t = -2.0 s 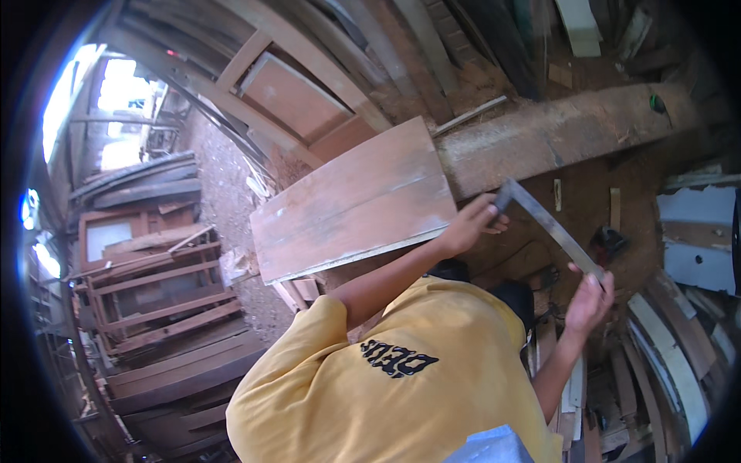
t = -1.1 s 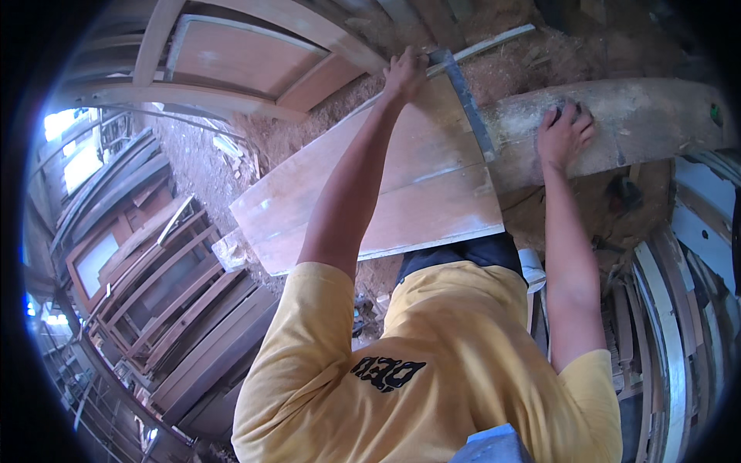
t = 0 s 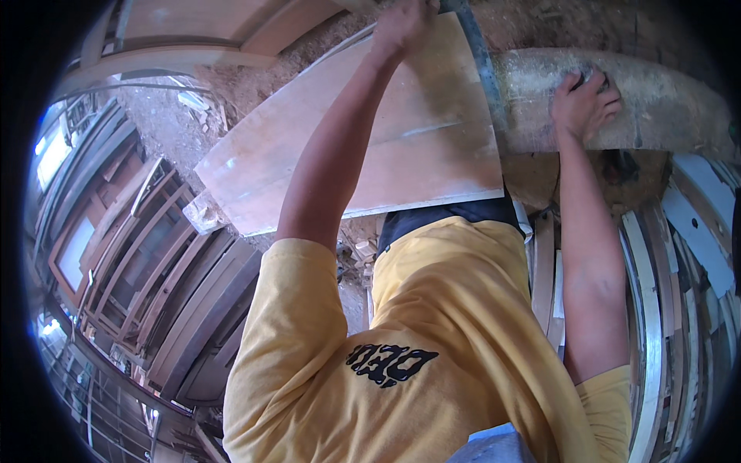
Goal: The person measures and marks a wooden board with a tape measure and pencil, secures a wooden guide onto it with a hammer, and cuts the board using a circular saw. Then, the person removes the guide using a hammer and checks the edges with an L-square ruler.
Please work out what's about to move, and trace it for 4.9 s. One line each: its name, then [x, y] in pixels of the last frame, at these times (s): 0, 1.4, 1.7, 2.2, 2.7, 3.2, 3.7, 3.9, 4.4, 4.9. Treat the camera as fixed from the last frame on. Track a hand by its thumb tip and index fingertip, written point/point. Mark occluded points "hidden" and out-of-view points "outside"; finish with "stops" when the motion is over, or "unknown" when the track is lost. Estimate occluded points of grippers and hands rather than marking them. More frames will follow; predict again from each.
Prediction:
metal L-square ruler: [479, 49] [485, 54] [483, 51] [483, 52] [476, 46] [459, 132] [503, 138] [499, 133] [499, 129] [508, 139]
left hand: [437, 2]/outside [437, 2]/outside outside [437, 3]/[425, 9] [430, 2]/[421, 10] [476, 209]/[475, 194] [475, 208]/[487, 189] [469, 200]/[488, 190] [473, 201]/[490, 193] [475, 203]/[493, 194]
right hand: [574, 74]/[592, 70] [576, 73]/[597, 70] [575, 73]/[597, 67] [577, 73]/[598, 67] [572, 72]/[594, 67] [557, 142]/[568, 135] [505, 192]/[504, 187] [503, 189]/[501, 187] [504, 189]/[503, 186] [510, 188]/[506, 188]

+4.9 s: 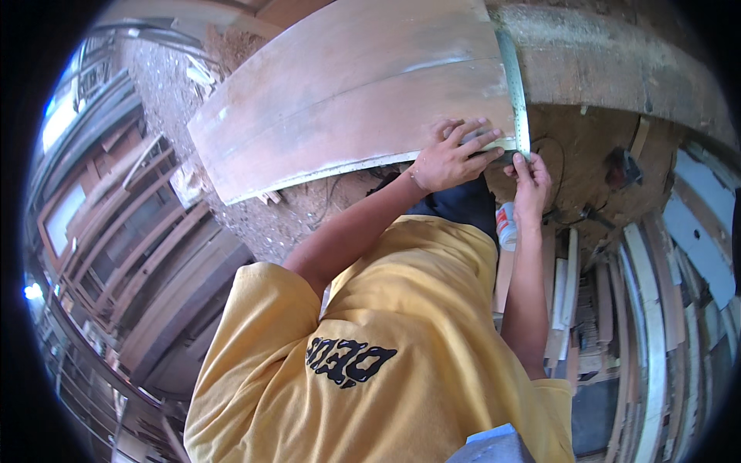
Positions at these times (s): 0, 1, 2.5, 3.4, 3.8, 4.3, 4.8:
metal L-square ruler: [516, 98] [528, 90] [221, 122] [218, 125] [216, 126] [217, 127] [210, 48]
left hand: [480, 167]/[501, 153] [495, 173]/[499, 145] [247, 145]/[234, 142] [248, 146]/[238, 142] [247, 146]/[237, 142] [248, 148]/[237, 144] [251, 151]/[235, 149]
right hand: [518, 154]/[514, 155] [530, 155]/[536, 146] [205, 101]/[204, 99] [202, 103]/[203, 101] [201, 104]/[202, 102] [201, 104]/[202, 102] [219, 69]/[225, 58]

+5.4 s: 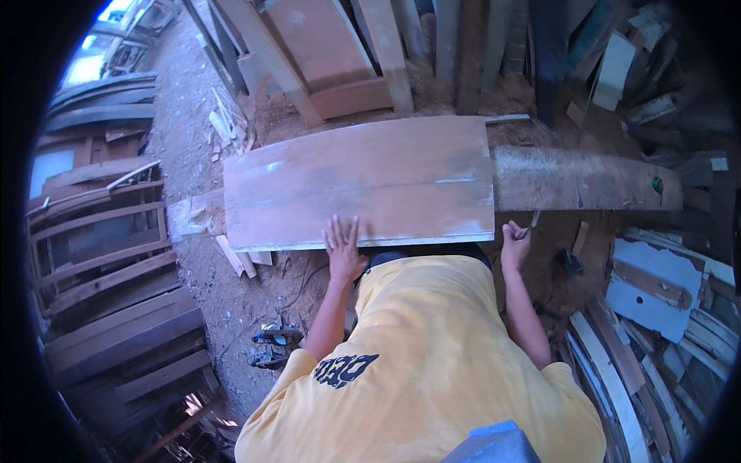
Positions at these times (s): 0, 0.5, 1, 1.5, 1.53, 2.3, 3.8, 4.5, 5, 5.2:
wide wooden board: [365, 185] [356, 177] [306, 99] [154, 116] [156, 115] [325, 166] [309, 198] [302, 200] stops
metal L-square ruler: [534, 220] [518, 191] [552, 146] [445, 137] [445, 138] [504, 136] [254, 170] stops
left hand: [364, 257]/[355, 217] [378, 228]/[385, 207] [264, 200]/[243, 187] [43, 221]/[47, 205] [46, 225]/[52, 208] [242, 223]/[253, 213] [255, 240]/[257, 253] stops
right hand: [508, 222]/[513, 232] [487, 223]/[504, 229] [515, 184]/[506, 210] [423, 171]/[420, 157] [423, 169]/[422, 156] [494, 142]/[491, 146] [252, 142]/[254, 141] stops

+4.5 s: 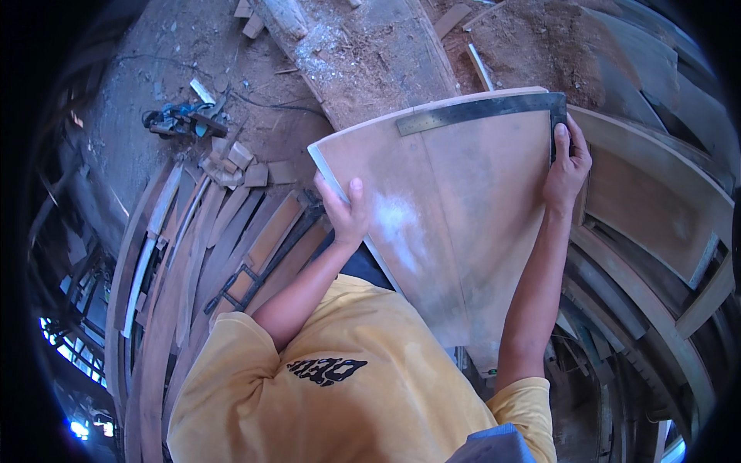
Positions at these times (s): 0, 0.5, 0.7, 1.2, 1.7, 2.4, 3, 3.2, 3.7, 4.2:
metal L-square ruler: [492, 106] [489, 103] [491, 103] [490, 100] [487, 98] [491, 94] [565, 246] [448, 218] [377, 125] [376, 122]
left hand: [356, 180]/[328, 162] [354, 180]/[325, 162] [358, 180]/[328, 163] [358, 179]/[328, 162] [356, 180]/[326, 163] [357, 176]/[329, 157] [378, 206]/[342, 174] [384, 242]/[391, 229] [327, 161]/[331, 171] [322, 157]/[331, 172]
right hand: [560, 125]/[560, 111] [559, 123]/[560, 109] [561, 123]/[563, 109] [562, 121]/[563, 108] [559, 121]/[561, 107] [560, 117]/[561, 103] [509, 255]/[523, 262] [392, 263]/[396, 257] [453, 197]/[466, 176] [454, 199]/[466, 178]

